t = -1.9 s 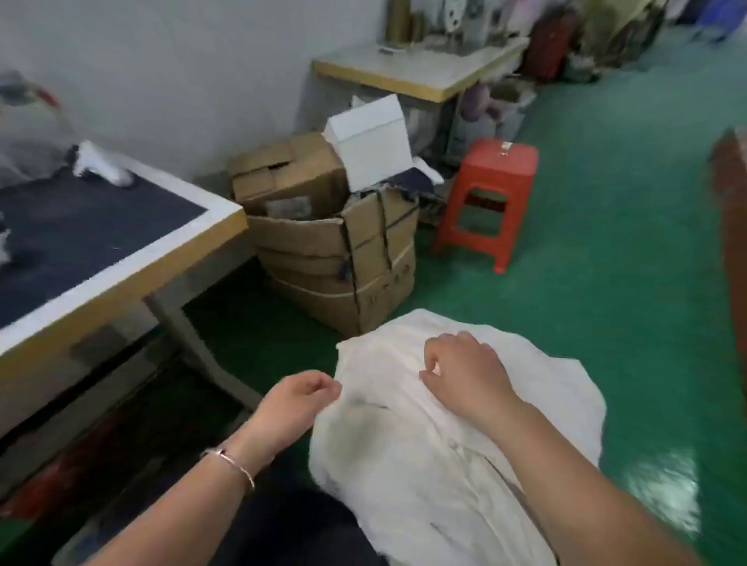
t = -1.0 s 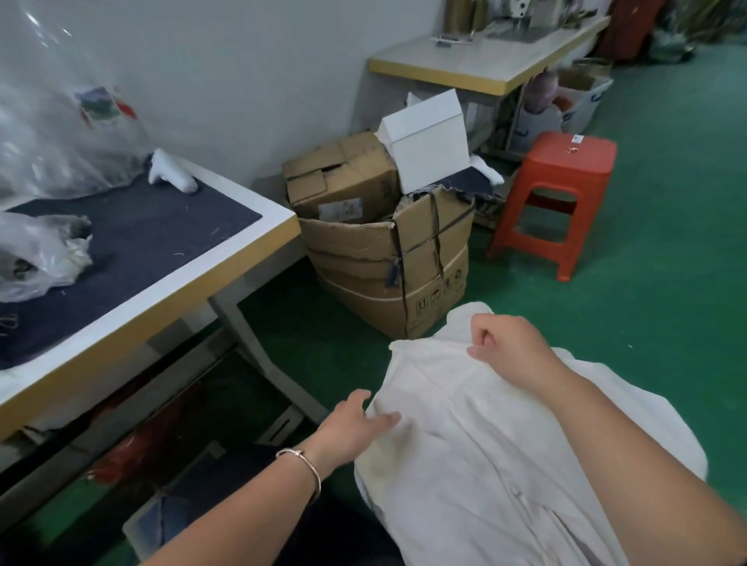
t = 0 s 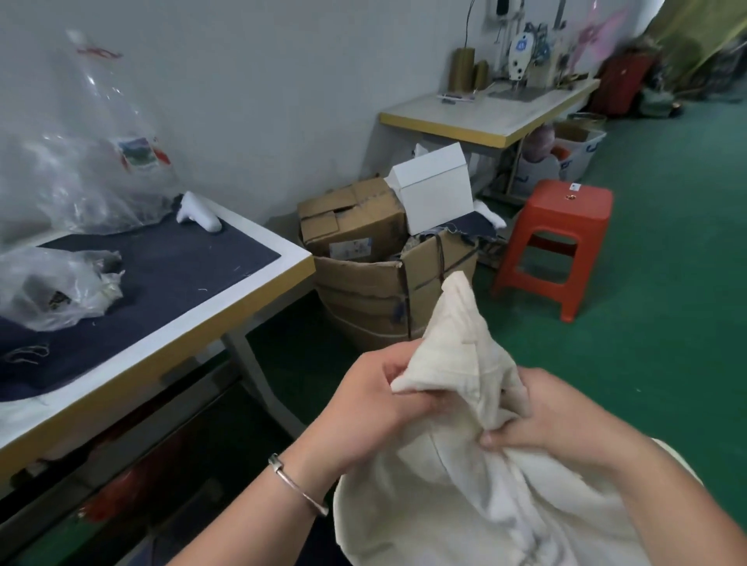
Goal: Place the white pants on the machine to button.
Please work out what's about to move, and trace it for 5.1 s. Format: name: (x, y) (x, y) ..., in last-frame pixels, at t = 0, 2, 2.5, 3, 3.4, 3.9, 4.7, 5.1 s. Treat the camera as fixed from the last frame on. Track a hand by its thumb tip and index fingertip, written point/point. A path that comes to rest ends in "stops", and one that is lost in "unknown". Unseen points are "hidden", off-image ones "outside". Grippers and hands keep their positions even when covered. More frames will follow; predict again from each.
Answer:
white pants: (473, 467) hidden hidden hidden outside outside outside outside

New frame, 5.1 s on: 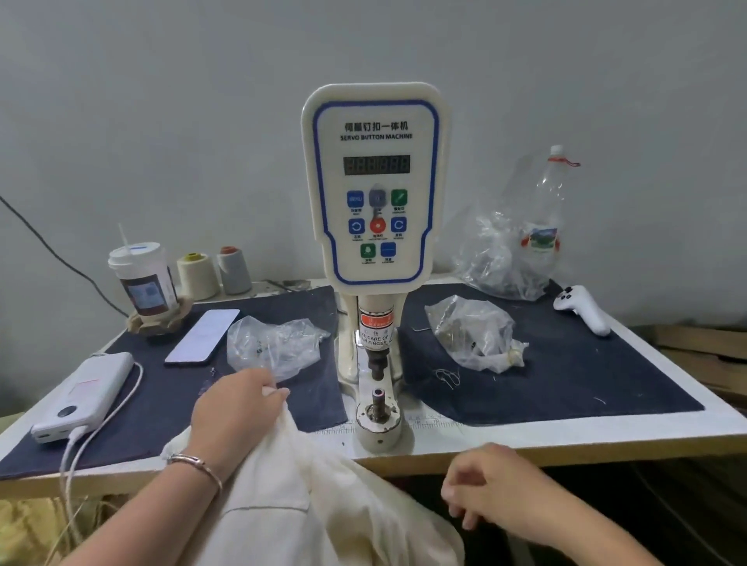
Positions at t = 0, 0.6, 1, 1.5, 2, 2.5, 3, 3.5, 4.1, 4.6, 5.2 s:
white pants: (309, 508) (313, 481) (311, 483) (305, 510) (307, 519) (305, 524) (310, 522) (307, 524) (291, 508) (291, 486) (288, 491)
left hand: (284, 379)/(270, 397) (292, 390)/(278, 411) (292, 390)/(275, 411) (291, 390)/(274, 410) (291, 390)/(275, 410) (290, 390)/(275, 410) (290, 389)/(274, 408) (291, 389)/(277, 408) (283, 394)/(281, 406) (273, 395)/(288, 394) (274, 394)/(289, 392)
right hand: (438, 494)/(444, 507) (470, 343)/(466, 347) (474, 348)/(462, 351) (477, 342)/(474, 341) (408, 375)/(404, 369) (381, 384)/(379, 374) (389, 379)/(390, 366) (400, 403)/(392, 388) (270, 343)/(261, 341) (268, 338)/(265, 331) (268, 341)/(264, 331)

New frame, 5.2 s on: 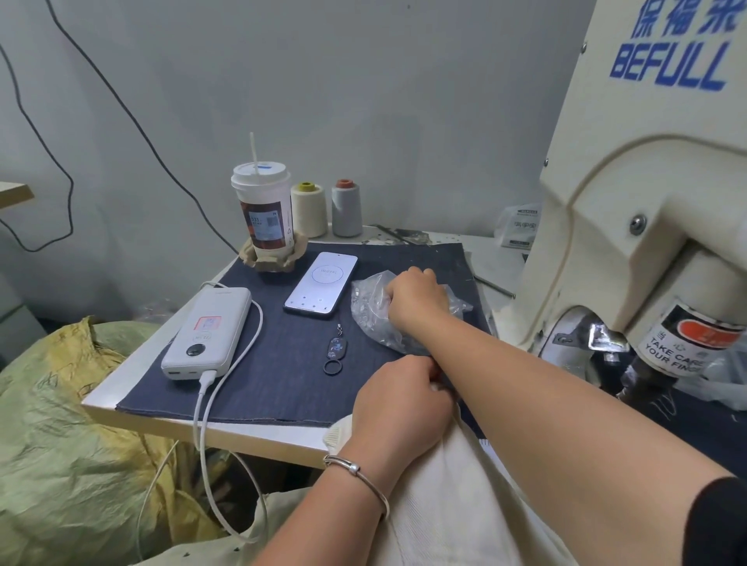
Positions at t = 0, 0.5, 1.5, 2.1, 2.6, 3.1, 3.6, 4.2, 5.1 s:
white pants: (455, 513) (456, 515) (447, 560) (472, 564) (472, 559) (473, 564) outside hidden outside
left hand: (433, 381)/(445, 379) (434, 379)/(443, 380) (454, 389)/(448, 405) (454, 383)/(439, 407) (453, 382)/(438, 406) (452, 381)/(435, 405) (686, 542)/(657, 564) unknown
right hand: (401, 304)/(393, 290) (401, 304)/(392, 292) (465, 428)/(472, 432) (621, 411)/(629, 420) (603, 414)/(629, 422) (612, 415)/(616, 414) outside unknown

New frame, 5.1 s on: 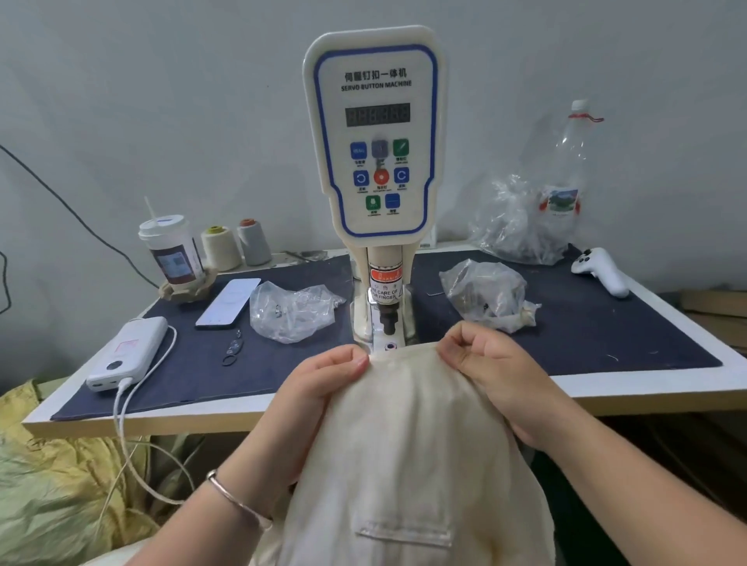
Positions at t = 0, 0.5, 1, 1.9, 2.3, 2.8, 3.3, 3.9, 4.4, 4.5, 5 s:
white pants: (409, 461) (397, 432) (396, 437) (392, 437) (390, 430) (391, 435) (383, 458) (332, 565) (312, 533) (301, 545) (267, 565)
left hand: (373, 363)/(354, 383) (366, 347)/(357, 361) (359, 352)/(354, 368) (360, 357)/(356, 372) (360, 357)/(354, 371) (361, 355)/(356, 369) (366, 359)/(361, 369) (355, 441)/(350, 430) (265, 387)/(236, 391) (305, 371)/(289, 383) (318, 367)/(304, 419)
right hand: (434, 339)/(441, 361) (414, 331)/(418, 348) (418, 344)/(424, 355) (418, 347)/(424, 357) (418, 349)/(425, 357) (419, 347)/(425, 354) (421, 344)/(431, 354) (451, 517)/(402, 426) (432, 449)/(439, 448) (415, 458)/(417, 470) (369, 491)/(367, 502)

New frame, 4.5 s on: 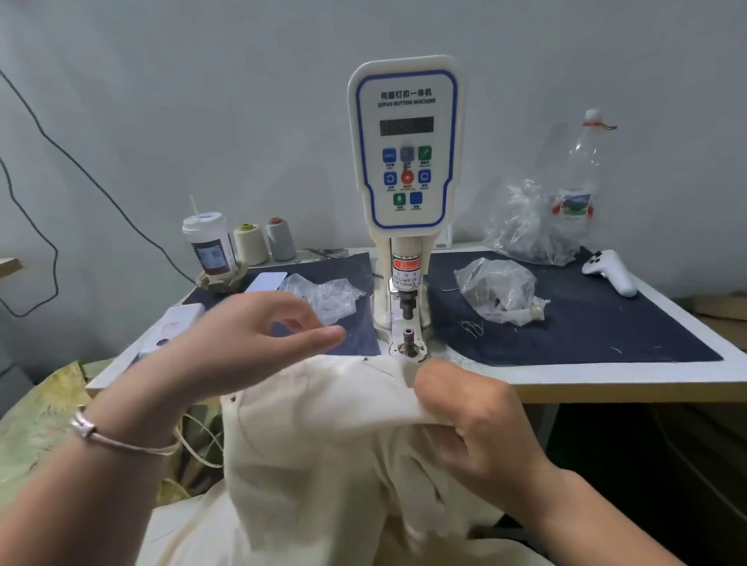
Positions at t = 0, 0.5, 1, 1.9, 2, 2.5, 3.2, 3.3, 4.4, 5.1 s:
white pants: (338, 467) (317, 470) (314, 486) (274, 438) (199, 439) (289, 471) (312, 394) (310, 384) (330, 414) (308, 472)
left hand: (345, 329)/(327, 345) (349, 337)/(336, 381) (381, 400)/(366, 409) (232, 277)/(268, 278) (127, 235)/(181, 244) (284, 331)/(266, 364) (301, 346)/(294, 354) (295, 346)/(289, 355) (307, 333)/(311, 344) (301, 329)/(295, 336)
right hand: (430, 409)/(432, 413) (395, 418)/(392, 435) (358, 447)/(362, 470) (301, 281)/(302, 265) (256, 264)/(269, 249) (319, 329)/(336, 334) (516, 313)/(501, 309) (513, 307)/(501, 308) (459, 341)/(477, 365) (371, 509)/(373, 506)

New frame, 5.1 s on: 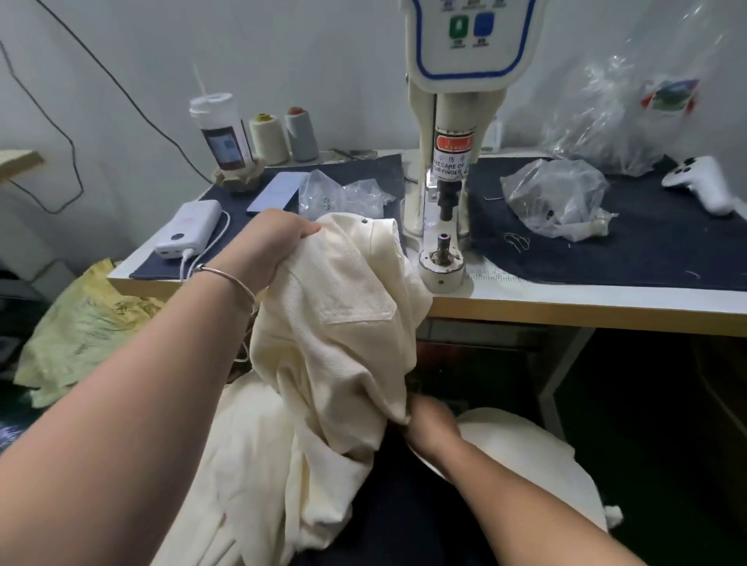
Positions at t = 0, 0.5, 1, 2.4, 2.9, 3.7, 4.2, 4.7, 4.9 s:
white pants: (327, 373) (329, 441) (307, 496) (369, 331) (365, 334) (372, 329) (371, 329) (369, 335) (369, 337)
left hand: (321, 225)/(314, 235) (265, 186)/(268, 194) (300, 223)/(301, 230) (384, 241)/(382, 255) (383, 243)/(386, 252) stops
right hand: (388, 412)/(390, 410) outside/(474, 558) outside (540, 216)/(546, 220) (552, 217)/(552, 220) (557, 215)/(552, 213) (497, 221)/(497, 212) (445, 227)/(447, 213) (450, 225)/(449, 215)

